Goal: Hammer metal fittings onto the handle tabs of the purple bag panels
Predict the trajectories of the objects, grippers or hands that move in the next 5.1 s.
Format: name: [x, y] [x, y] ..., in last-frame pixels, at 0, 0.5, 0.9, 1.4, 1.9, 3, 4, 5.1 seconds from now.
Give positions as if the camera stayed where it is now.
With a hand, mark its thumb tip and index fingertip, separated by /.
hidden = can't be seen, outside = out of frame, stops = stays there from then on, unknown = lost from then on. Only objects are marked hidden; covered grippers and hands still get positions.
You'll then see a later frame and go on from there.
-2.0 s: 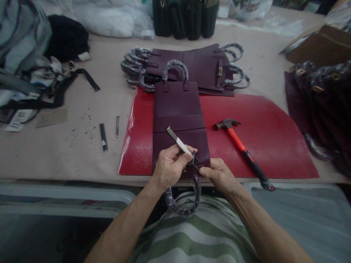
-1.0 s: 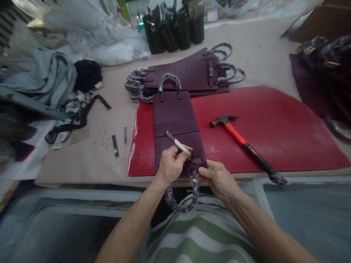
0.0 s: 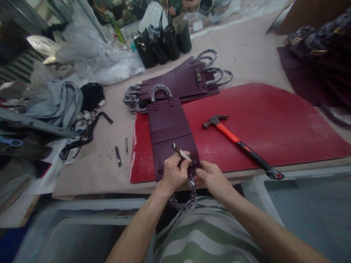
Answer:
claw hammer with red and black handle: [239, 142] [239, 143] [235, 147] [287, 145] [240, 174] [235, 147] stops
pronged metal punch: [180, 152] [190, 159] [192, 159] [192, 159] [188, 169] [175, 159] [100, 158] [100, 158]
left hand: [188, 159]/[190, 156] [193, 163]/[195, 160] [194, 163]/[196, 161] [194, 164]/[197, 161] [194, 164]/[198, 162] [183, 161]/[185, 157] [155, 163]/[156, 160] [163, 174]/[170, 166]
right hand: [196, 172]/[192, 169] [240, 153]/[237, 148] [232, 153]/[233, 150] [275, 170]/[279, 178] [256, 186]/[262, 186] [202, 168]/[195, 159] [194, 157]/[187, 156] [192, 165]/[185, 163]

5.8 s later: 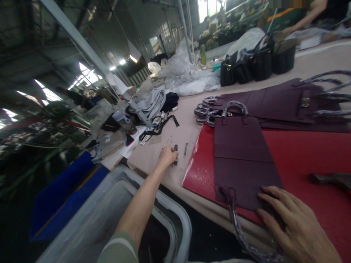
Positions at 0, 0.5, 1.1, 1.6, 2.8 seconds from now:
pronged metal punch: [172, 150] [171, 151] [173, 149] hidden [171, 157]
flat dark metal punch: [176, 153] [176, 153] [179, 151] [186, 153] [233, 186]
left hand: [176, 152]/[174, 153] [172, 155]/[172, 152] [178, 160]/[176, 159] [189, 158]/[186, 156] [238, 192]/[241, 190]

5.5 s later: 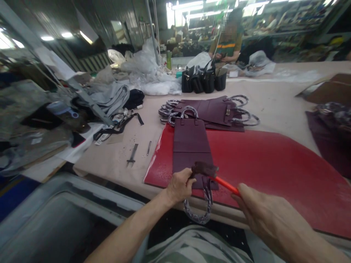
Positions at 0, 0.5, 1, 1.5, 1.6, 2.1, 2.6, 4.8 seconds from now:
claw hammer with red and black handle: [230, 188] [220, 171] [218, 172] [218, 173] [218, 173] [217, 172] [217, 173] hidden
flat dark metal punch: [191, 176] [193, 174] [188, 172] [187, 169] [189, 169] [192, 169] [195, 171] hidden
right hand: [236, 193]/[243, 201] [211, 172]/[218, 176] stops

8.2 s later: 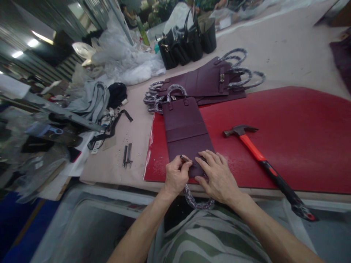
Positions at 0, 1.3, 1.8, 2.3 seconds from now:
claw hammer with red and black handle: [262, 161] [231, 166] [240, 166] [247, 151]
thin metal punch: [185, 160] [195, 161] [193, 160] [199, 164]
left hand: [189, 161]/[190, 162] [193, 164]/[195, 166] stops
right hand: [198, 175]/[196, 159] [236, 177]/[249, 185] [234, 180]/[244, 185] [205, 170]/[205, 159]

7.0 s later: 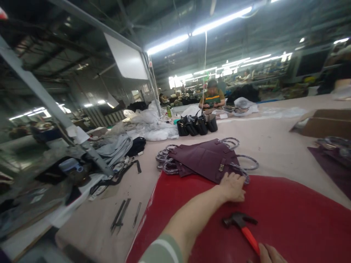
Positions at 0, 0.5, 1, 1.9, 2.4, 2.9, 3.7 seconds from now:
pronged metal punch: [118, 215] [118, 215] [118, 215] [118, 215] [118, 215] [118, 215] [118, 205]
purple bag panel with handles: [203, 160] [188, 158] [185, 164] [184, 194] [189, 199] [188, 203] [188, 205]
left hand: [244, 191]/[245, 181] [209, 190]/[211, 187] [212, 213]/[207, 204] outside outside outside [122, 218]/[117, 220]

